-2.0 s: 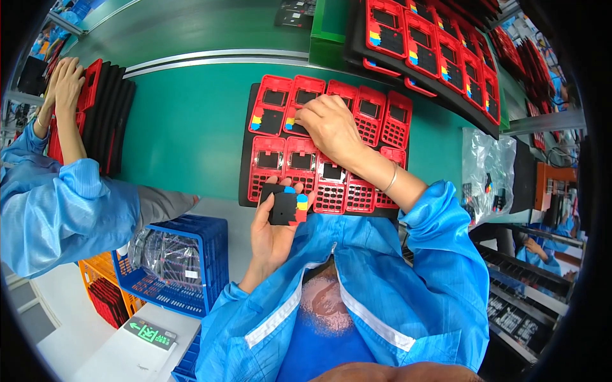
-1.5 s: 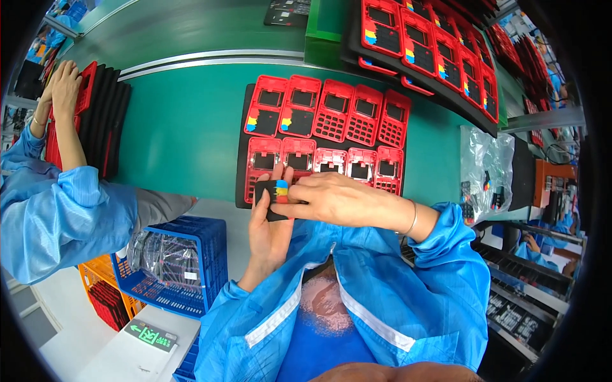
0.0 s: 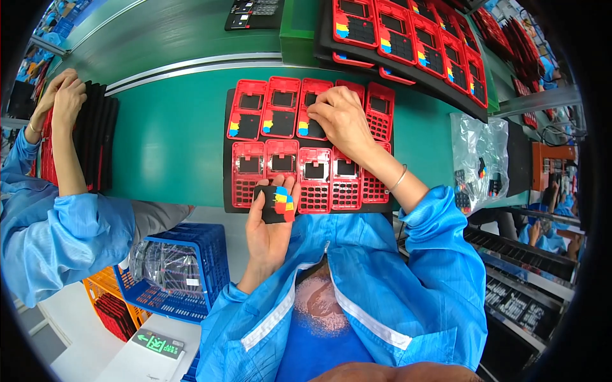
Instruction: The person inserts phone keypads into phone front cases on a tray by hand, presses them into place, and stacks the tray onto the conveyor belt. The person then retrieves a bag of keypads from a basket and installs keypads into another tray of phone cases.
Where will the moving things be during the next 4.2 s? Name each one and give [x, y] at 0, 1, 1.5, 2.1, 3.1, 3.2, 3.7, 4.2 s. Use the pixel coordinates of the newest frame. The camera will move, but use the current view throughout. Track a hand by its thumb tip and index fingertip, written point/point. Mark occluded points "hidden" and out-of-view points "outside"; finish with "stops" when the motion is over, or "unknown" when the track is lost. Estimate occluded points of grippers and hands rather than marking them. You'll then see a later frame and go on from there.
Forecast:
black keypad with colored keys: [272, 199] [324, 187] [346, 127] stops
black keypad with colored keys: [277, 212] [299, 209] [300, 206] [301, 198] [381, 126] [381, 125] [381, 127] hidden
left hand: [257, 194]/[265, 180] [276, 192]/[300, 176] [282, 192]/[301, 176] [278, 187]/[294, 158] [348, 150]/[351, 121] [349, 151]/[352, 120] [354, 148]/[357, 117] [377, 146]/[382, 120]
right hand: [314, 114]/[314, 109] [330, 182]/[321, 174] [350, 120]/[355, 117] [318, 191]/[316, 175] [375, 119]/[377, 114] [376, 117]/[378, 112] [380, 117]/[379, 111] [481, 152]/[482, 146]

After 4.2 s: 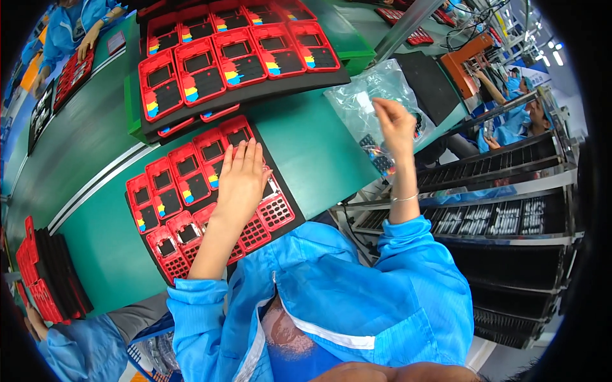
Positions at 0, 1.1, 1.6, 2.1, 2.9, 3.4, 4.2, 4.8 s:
black keypad with colored keys: hidden [395, 121] [373, 132] [262, 201] [180, 275] [181, 270] stops
black keypad with colored keys: hidden hidden [359, 124] [245, 218] [183, 297] [189, 293] [183, 278] [195, 260]
left hand: [266, 170]/[257, 145] [261, 173]/[254, 152] [266, 174]/[253, 147] [243, 216]/[231, 188] [184, 292]/[165, 281] [190, 290]/[172, 277] [200, 285]/[160, 275] [203, 271]/[187, 255]
right hand: [374, 108]/[373, 102] [390, 122]/[390, 111] [358, 128]/[365, 117] [250, 193]/[239, 185] [186, 271]/[180, 260] [184, 260]/[183, 256] [197, 274]/[188, 265] [208, 253]/[199, 248]

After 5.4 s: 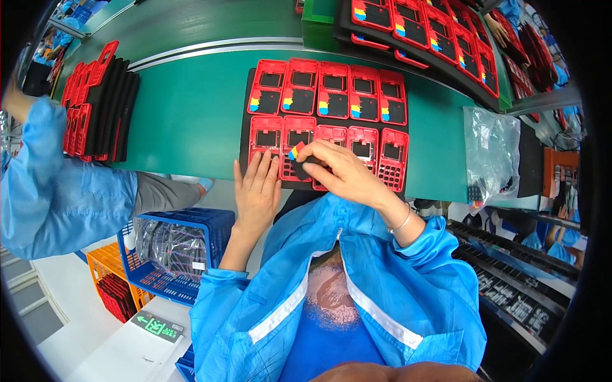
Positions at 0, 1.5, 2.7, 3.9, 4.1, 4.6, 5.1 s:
black keypad with colored keys: hidden [481, 189] [365, 176] [326, 174] [330, 177] [329, 174] [334, 172]
black keypad with colored keys: hidden hidden [350, 193] [305, 205] [305, 203] [307, 204] [316, 208]
left hand: [276, 182]/[275, 159] [287, 179]/[295, 160] [363, 204]/[359, 168] [311, 210]/[310, 190] [312, 208]/[310, 188] [313, 208]/[312, 188] [322, 218]/[310, 182]
right hand: [307, 165]/[302, 154] [476, 189]/[480, 179] [372, 188]/[367, 165] [340, 182]/[331, 157] [338, 178]/[335, 159] [337, 173]/[340, 160] [331, 202]/[329, 187]

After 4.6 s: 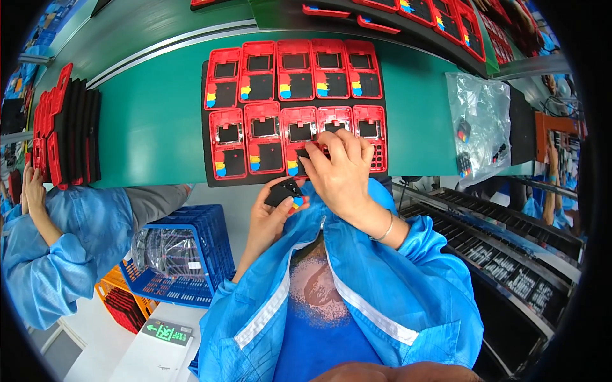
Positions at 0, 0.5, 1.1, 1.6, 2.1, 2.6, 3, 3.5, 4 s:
black keypad with colored keys: [285, 194] [294, 198] [338, 162] [338, 160] [334, 156] stops
black keypad with colored keys: [291, 201] [293, 206] [297, 199] [297, 198] [307, 198] [376, 161] [370, 158] [374, 162] [374, 162]
left hand: [290, 199]/[287, 178] [299, 210]/[283, 171] [301, 202]/[299, 175] [301, 201]/[301, 175] [316, 209]/[307, 170] [339, 187]/[347, 158] [338, 180]/[341, 151] [345, 186]/[354, 155] [355, 180]/[369, 153]
right hand: [309, 160]/[311, 146] [306, 192]/[301, 177] [360, 166]/[353, 161] [356, 156]/[345, 145] [339, 175]/[334, 158] [379, 165]/[383, 149] [381, 152]/[384, 143] [363, 177]/[369, 160] [380, 175]/[384, 166]

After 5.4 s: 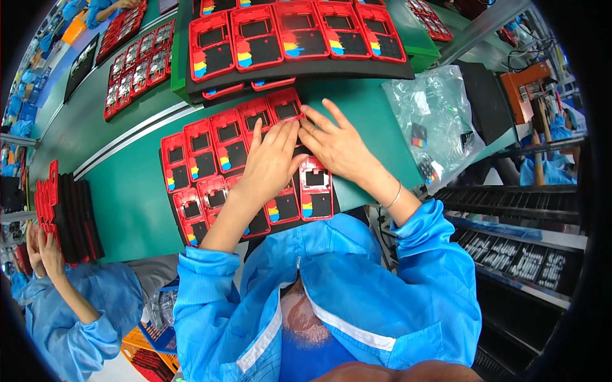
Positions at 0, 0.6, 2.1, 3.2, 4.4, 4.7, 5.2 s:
left hand: [304, 156]/[295, 124] [302, 149]/[296, 122] [240, 175]/[232, 155] [200, 183]/[186, 164] [220, 174]/[212, 152] [241, 221]/[222, 190] [254, 245]/[237, 219]
right hand: [311, 146]/[305, 130] [314, 140]/[303, 126] [253, 157]/[244, 150] [231, 166]/[219, 157] [238, 167]/[229, 157] [249, 198]/[223, 177] [265, 249]/[253, 224]

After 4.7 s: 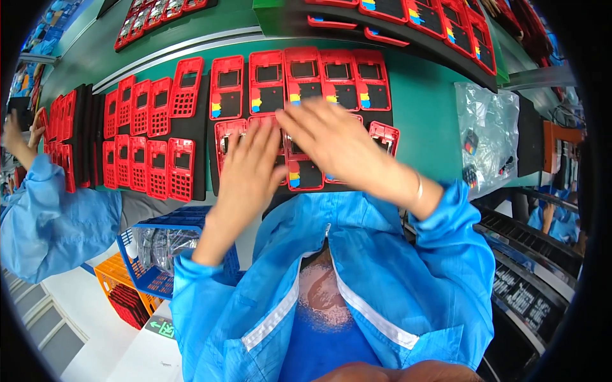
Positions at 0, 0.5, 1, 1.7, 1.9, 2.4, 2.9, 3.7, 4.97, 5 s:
black tray of red phone cases: [300, 117] [300, 117] [300, 117] [300, 117] [300, 117] [300, 117] [300, 117] [300, 117] [334, 132] [338, 131]
left hand: [286, 171]/[277, 131] [289, 200]/[281, 167] [269, 200]/[259, 169] [260, 191]/[241, 164] [262, 190]/[244, 164] [258, 183]/[240, 158] [247, 121]/[228, 95] [232, 128]/[218, 102] [233, 163]/[203, 135] [237, 164]/[207, 133]
right hand: [307, 148]/[286, 117] [303, 207]/[298, 178] [325, 197]/[325, 166] [346, 191]/[356, 162] [348, 189]/[356, 161] [355, 182]/[377, 147] [245, 135]/[256, 90] [278, 132]/[296, 88] [389, 133]/[403, 113] [390, 134]/[402, 114]

